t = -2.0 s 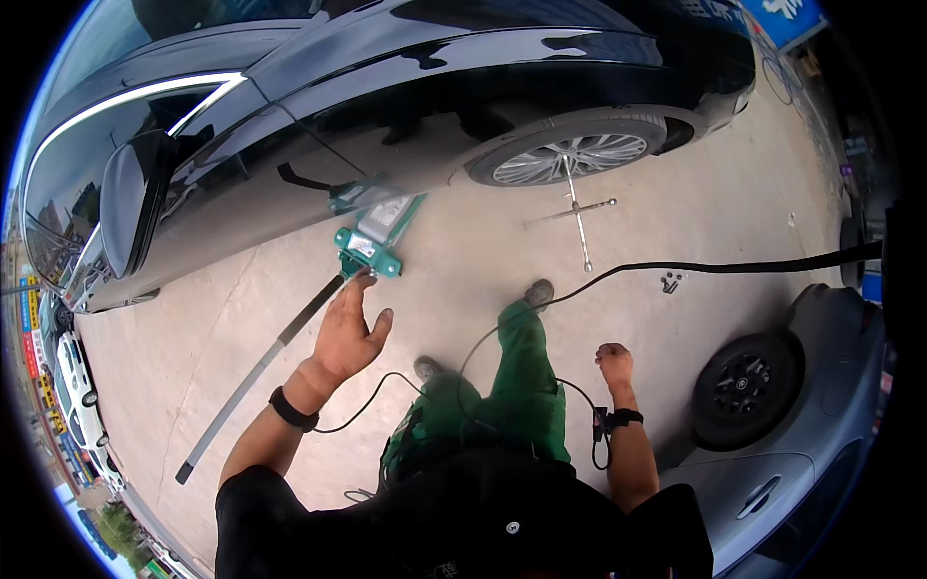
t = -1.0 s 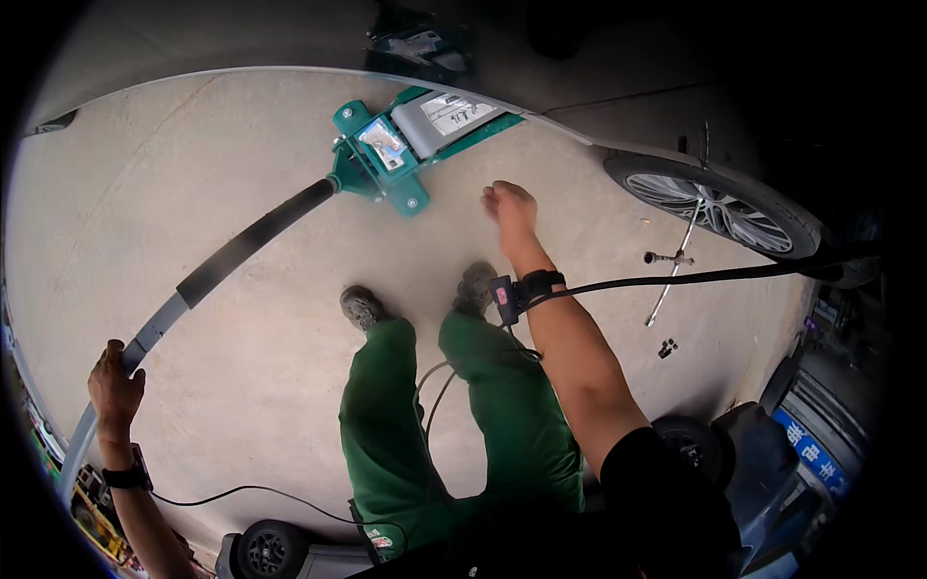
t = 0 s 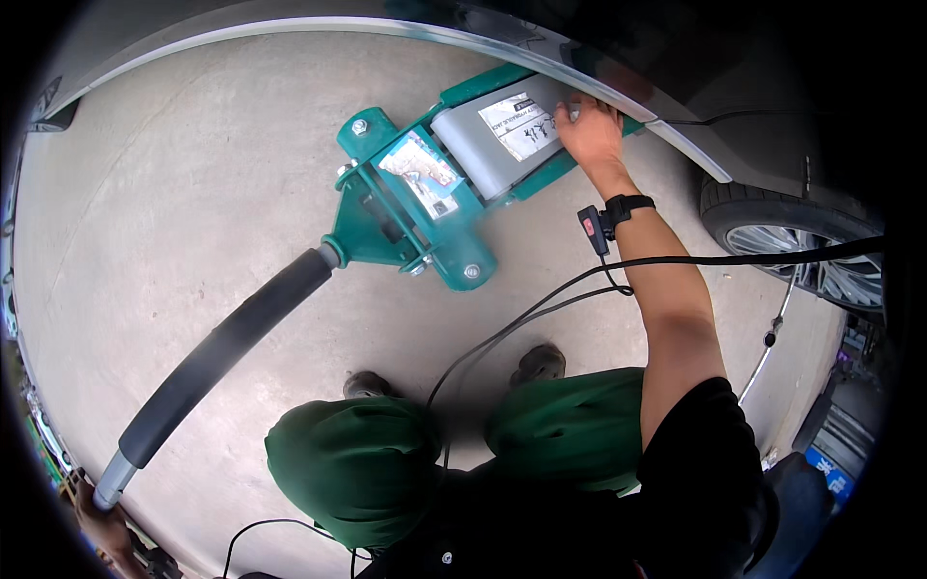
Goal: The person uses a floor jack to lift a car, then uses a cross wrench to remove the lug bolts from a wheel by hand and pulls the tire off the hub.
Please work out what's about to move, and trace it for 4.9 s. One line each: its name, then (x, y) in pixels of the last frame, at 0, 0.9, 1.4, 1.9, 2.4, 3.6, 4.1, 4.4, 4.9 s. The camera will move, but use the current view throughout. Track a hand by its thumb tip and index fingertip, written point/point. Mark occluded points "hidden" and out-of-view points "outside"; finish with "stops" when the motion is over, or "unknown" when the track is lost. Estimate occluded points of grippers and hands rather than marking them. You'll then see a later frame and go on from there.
green floor jack with long gray handle: hidden (435, 157) (433, 155) (445, 212) (407, 185) (403, 191) (393, 205) (404, 199) (385, 205)
right hand: (552, 111)/(567, 105) (297, 311)/(282, 280) (288, 301)/(276, 273) (373, 201)/(363, 179) (575, 94)/(591, 92) (620, 78)/(613, 70) (607, 86)/(601, 87) (613, 91)/(620, 86) (611, 91)/(614, 85)

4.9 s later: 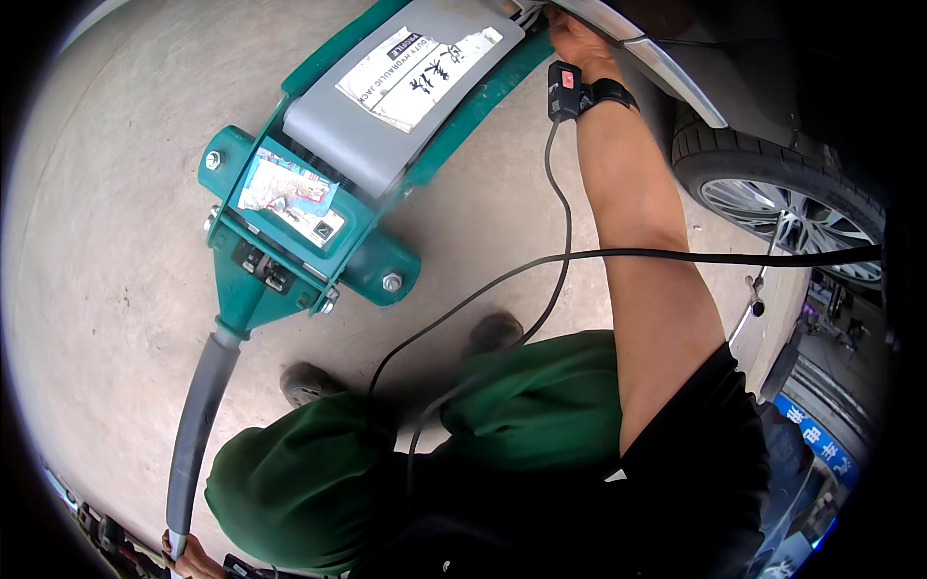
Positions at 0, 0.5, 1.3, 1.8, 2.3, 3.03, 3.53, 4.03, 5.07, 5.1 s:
green floor jack with long gray handle: (291, 197) (297, 183) (288, 176) (286, 177) (276, 185) (283, 173) (286, 173) (282, 187) (274, 175) (274, 174)
left hand: (168, 541)/(172, 541) (178, 552)/(180, 551) (183, 551)/(186, 549) (173, 546)/(175, 544) (166, 543)/(168, 541) (154, 538)/(156, 535) (160, 522)/(162, 519) (161, 551)/(154, 553) (187, 486)/(182, 485) (189, 481)/(183, 480)
right hand: (548, 8)/outside (559, 20)/(565, 10) (561, 18)/outside (552, 12)/outside (553, 14)/outside (556, 23)/outside (568, 54)/(576, 45) (548, 33)/(537, 48) (518, 79)/(511, 85) (517, 79)/(508, 86)

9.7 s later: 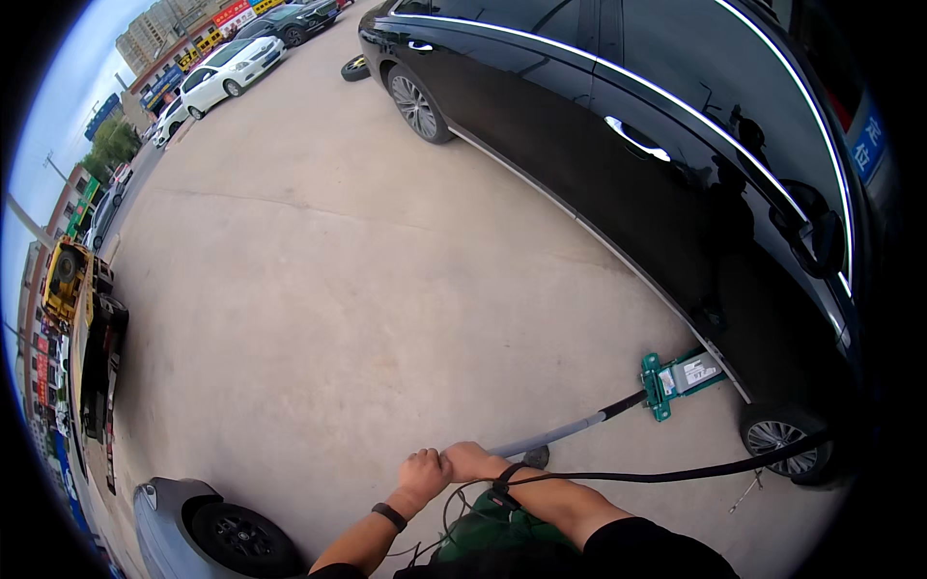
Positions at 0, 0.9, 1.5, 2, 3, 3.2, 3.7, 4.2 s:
green floor jack with long gray handle: (666, 382) (627, 391) (623, 391) (618, 385) (629, 385) (636, 377) (658, 384) (662, 384)
left hand: (448, 461)/(437, 461) (466, 461)/(459, 464) (467, 457)/(460, 452) (611, 462)/(588, 460) (587, 474)/(561, 461) (474, 469)/(462, 462) (505, 465)/(485, 461) (445, 455)/(442, 451)
right hand: (447, 472)/(453, 467) (468, 471)/(472, 460) (465, 468)/(472, 454) (568, 463)/(574, 455) (549, 459)/(556, 452) (469, 466)/(475, 460) (494, 466)/(498, 457) (449, 458)/(456, 451)

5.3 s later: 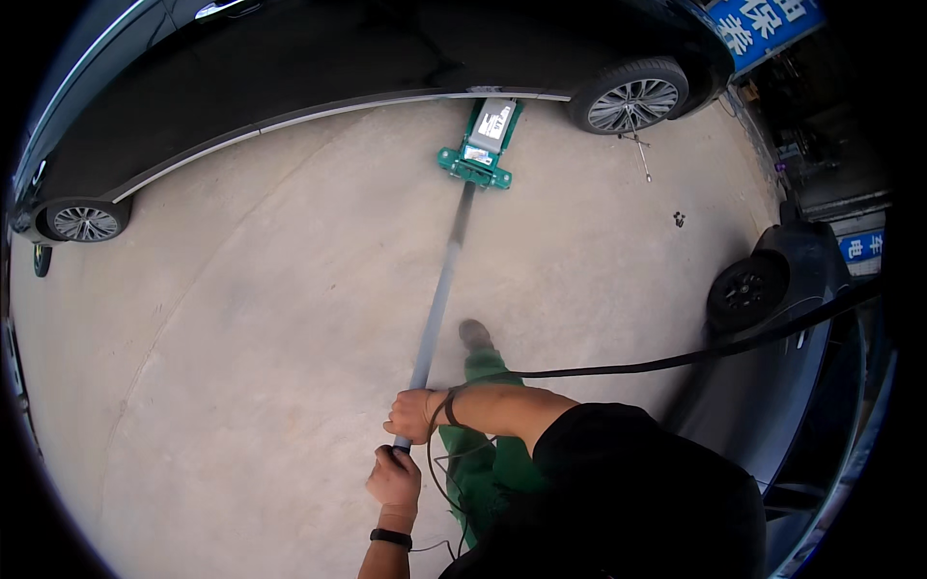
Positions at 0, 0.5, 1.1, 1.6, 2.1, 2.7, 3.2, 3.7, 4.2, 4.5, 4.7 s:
green floor jack with long gray handle: (479, 155) (495, 152) (463, 157) (447, 149) (464, 161) (496, 143) (470, 160) (479, 156) (460, 143) (465, 160) (466, 160)
left hand: (399, 448)/(395, 454) (495, 358)/(459, 378) (399, 452)/(399, 461) (522, 336)/(479, 350) (400, 451)/(398, 453) (526, 322)/(494, 340) (393, 452)/(392, 454) (422, 439)/(414, 451) (422, 437)/(412, 429) (392, 448)/(389, 457) (390, 448)/(388, 460)
right hand: (410, 432)/(406, 423) (471, 366)/(457, 349) (418, 431)/(416, 426) (482, 341)/(469, 325) (419, 425)/(411, 416) (486, 330)/(475, 313) (413, 426)/(408, 418) (435, 411)/(428, 403) (440, 405)/(429, 392) (407, 425)/(404, 417) (404, 427)/(401, 420)

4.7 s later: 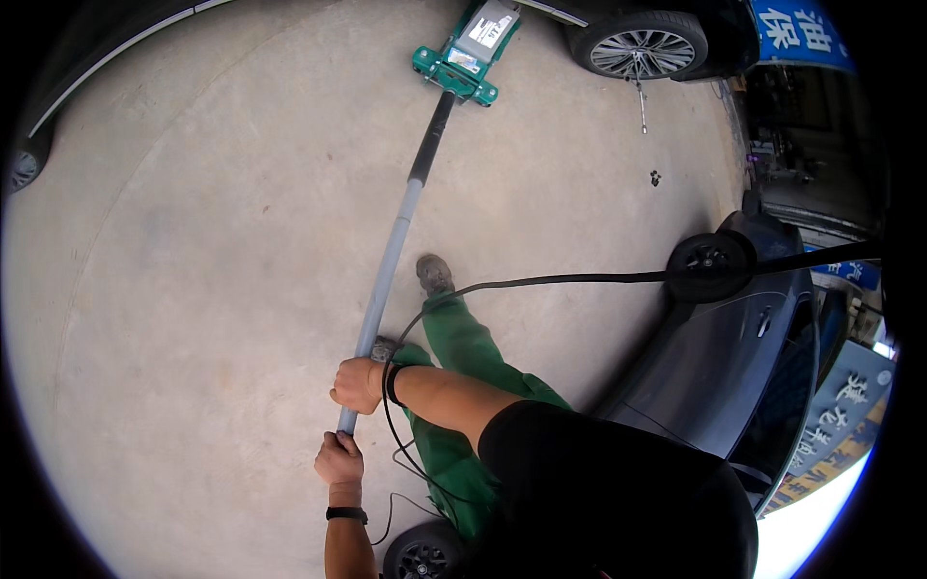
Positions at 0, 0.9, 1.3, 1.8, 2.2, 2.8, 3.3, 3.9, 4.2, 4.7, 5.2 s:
green floor jack with long gray handle: (463, 61) (475, 32) (466, 68) (568, 25) (488, 27) (465, 66) (552, 5) (474, 41) (463, 62) (544, 22) (467, 47)
left hand: (344, 432)/(341, 445) (388, 476)/(381, 462) (338, 435)/(338, 438) (538, 442)/(499, 464) (407, 474)/(391, 470) (345, 436)/(344, 447) (538, 431)/(479, 474) (374, 461)/(363, 457) (341, 431)/(337, 440) (484, 440)/(436, 476) (366, 454)/(356, 451)
right hand: (359, 405)/(354, 395) (415, 404)/(398, 387) (363, 398)/(357, 388) (471, 365)/(463, 344) (418, 399)/(404, 384) (363, 401)/(360, 391) (473, 364)/(458, 343) (390, 408)/(383, 394) (361, 396)/(358, 386) (446, 369)/(436, 349) (384, 404)/(377, 391)

